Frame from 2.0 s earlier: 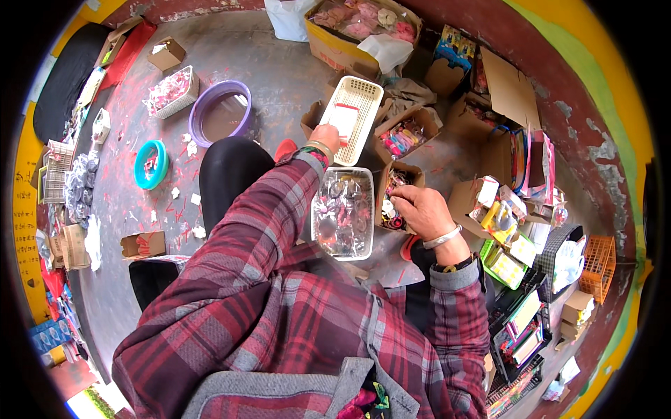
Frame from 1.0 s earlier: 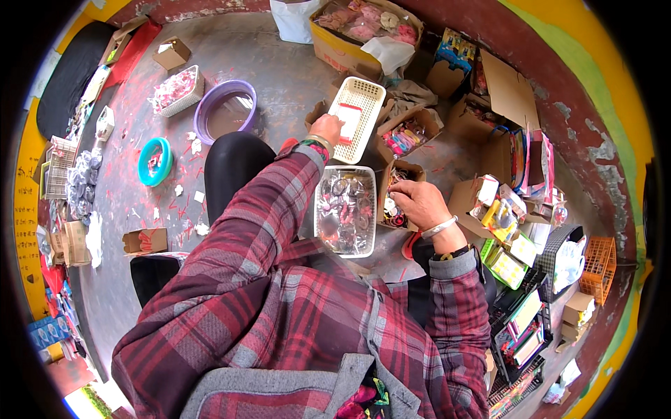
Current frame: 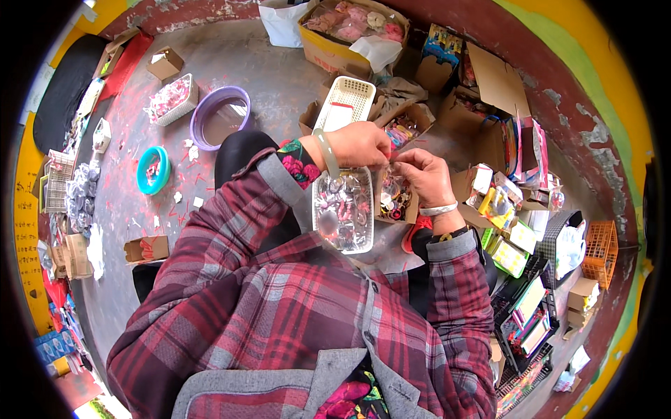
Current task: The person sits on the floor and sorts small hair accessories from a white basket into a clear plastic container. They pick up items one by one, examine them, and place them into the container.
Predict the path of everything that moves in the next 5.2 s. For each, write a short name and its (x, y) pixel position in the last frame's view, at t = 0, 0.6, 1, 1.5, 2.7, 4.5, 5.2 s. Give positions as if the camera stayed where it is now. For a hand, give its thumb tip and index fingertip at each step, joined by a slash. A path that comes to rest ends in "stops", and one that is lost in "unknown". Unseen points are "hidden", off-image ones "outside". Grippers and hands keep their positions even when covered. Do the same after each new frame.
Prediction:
small clear plastic bag with red strip: (393, 164) (398, 159) (402, 163) (399, 165) (390, 173) (377, 153) (380, 150)
left hand: (384, 164)/(384, 160) (389, 148)/(392, 150) (391, 149)/(395, 152) (393, 149)/(394, 153) (381, 157)/(388, 155) (371, 147)/(370, 144) (375, 146)/(374, 145)
right hand: (399, 164)/(397, 156) (407, 150)/(406, 149) (414, 151)/(409, 155) (407, 154)/(405, 156) (397, 165)/(397, 161) (396, 183)/(399, 176) (446, 140)/(441, 137)

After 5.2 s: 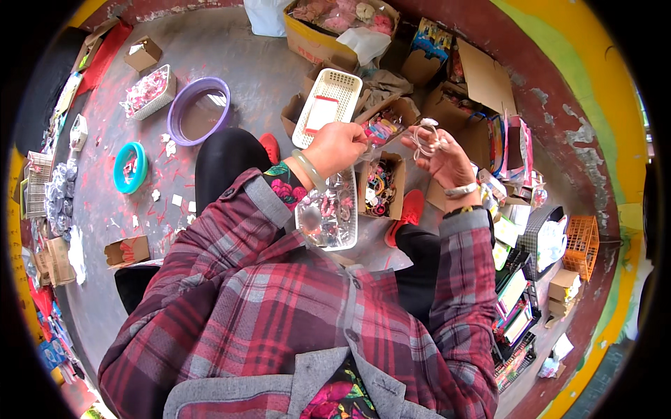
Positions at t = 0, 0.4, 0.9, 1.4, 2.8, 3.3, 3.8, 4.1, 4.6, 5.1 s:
small clear plastic bag with red strip: (368, 150) (375, 157) (380, 175) (382, 177) (383, 175) stops
pale pink hair tie: (425, 137) (400, 155) (393, 166) (387, 169) (384, 169) (387, 159) (385, 157) (379, 167) stops
left hand: (363, 146)/(362, 144) (373, 154)/(371, 155) (373, 162)/(374, 161) (375, 170)/(377, 168) (376, 161)/(382, 158) (377, 151)/(385, 151) (378, 150)/(386, 152) (378, 155)/(386, 158) (377, 152)/(387, 152) (379, 157)/(389, 157)
right hand: (438, 144)/(433, 139) (410, 161)/(404, 155) (398, 169)/(397, 160) (394, 171)/(391, 162) (397, 167)/(393, 162) (405, 163)/(405, 141) (399, 165)/(394, 150) (391, 170)/(389, 160) stops

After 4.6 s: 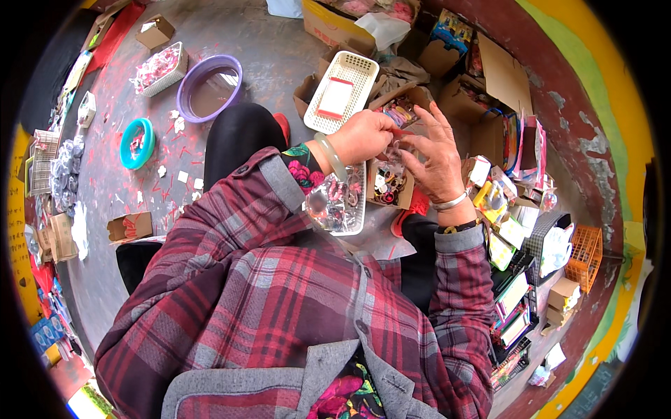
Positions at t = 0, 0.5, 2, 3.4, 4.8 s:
small clear plastic bag with red strip: (393, 154) (396, 156) (408, 144) (399, 153) (384, 141)
pale pink hair tie: (393, 151) (396, 154) (408, 142) hidden (390, 133)
left hand: (392, 137)/(402, 138) (394, 142)/(404, 143) (407, 130)/(407, 134) (406, 137)/(411, 144) (386, 118)/(393, 122)
right hand: (406, 152)/(406, 142) (405, 151)/(403, 144) (425, 131)/(418, 135) (412, 137)/(412, 134) (469, 130)/(468, 128)

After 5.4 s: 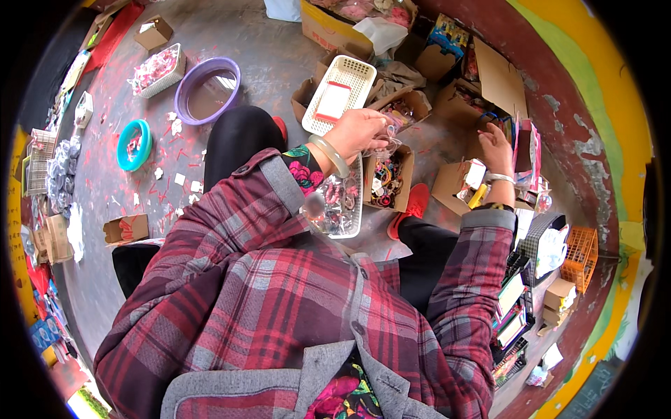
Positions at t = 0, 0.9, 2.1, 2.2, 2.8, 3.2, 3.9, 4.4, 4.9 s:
small clear plastic bag with red strip: (386, 141) (390, 144) (401, 148) (401, 149) (402, 150) (402, 149) (399, 143) (407, 141) (409, 140)
pale pink hair tie: (391, 134) (394, 134) (405, 141) (405, 141) (404, 143) (404, 142) (401, 138) stops
left hand: (383, 120)/(389, 125) (386, 117)/(395, 122) (394, 120)/(403, 124) (393, 121)/(403, 124) (395, 117)/(400, 123) (393, 120)/(399, 124) (399, 124)/(404, 125) (401, 120)/(406, 123) (399, 115)/(405, 119)
right hand: (478, 133)/(482, 123) (470, 134)/(466, 126) (422, 133)/(416, 125) (423, 135)/(416, 127) (421, 139)/(412, 130) (424, 142)/(411, 128) (411, 129)/(409, 127) (421, 133)/(418, 129) (422, 131)/(420, 131)

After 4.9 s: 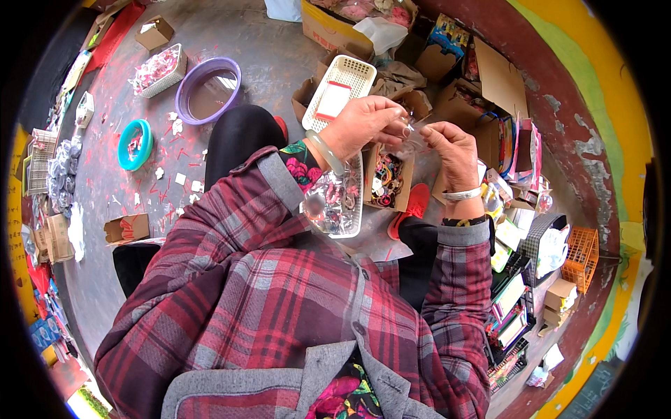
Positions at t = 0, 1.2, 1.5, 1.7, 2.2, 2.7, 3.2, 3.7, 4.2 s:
small clear plastic bag with red strip: (411, 139) (368, 159) (337, 188) hidden hidden hidden hidden hidden hidden
pale pink hair tie: (407, 133) (368, 157) hidden hidden hidden hidden hidden hidden hidden
left hand: (401, 114)/(407, 118) (369, 147)/(373, 148) (337, 190)/(341, 186) (329, 206)/(331, 201) (329, 180)/(326, 180) (326, 113)/(327, 109) (329, 115)/(329, 112) (326, 112)/(324, 110) (323, 116)/(320, 117)
right hand: (424, 131)/(422, 131) (440, 140)/(433, 137) (441, 148)/(433, 146) (439, 148)/(432, 146) (438, 147)/(431, 145) (437, 145)/(432, 143) (433, 144)/(428, 141) (430, 144)/(424, 144) (428, 146)/(423, 145)

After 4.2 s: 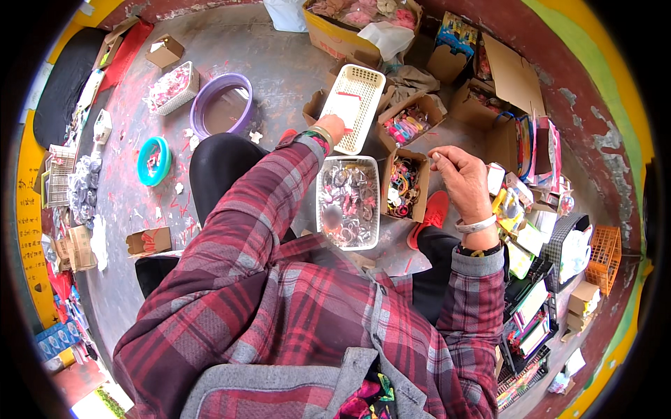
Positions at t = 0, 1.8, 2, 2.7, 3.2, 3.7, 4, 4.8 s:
small clear plastic bag with red strip: (344, 109) (406, 142) (408, 164) (416, 156) (412, 161) (403, 169) (402, 168) (407, 161)
left hand: (339, 128)/(337, 129) (388, 136)/(401, 105) (398, 165)/(412, 136) (400, 143)/(406, 149) (406, 153)/(413, 152) (399, 156)/(404, 154) (391, 156)/(399, 154) (398, 154)/(401, 149)
right hand: (440, 158)/(435, 157) (421, 158)/(428, 136) (414, 161)/(411, 154) (435, 146)/(431, 147) (428, 148)/(425, 147) (411, 158)/(413, 155) (409, 160)/(411, 157) (415, 155)/(418, 150)

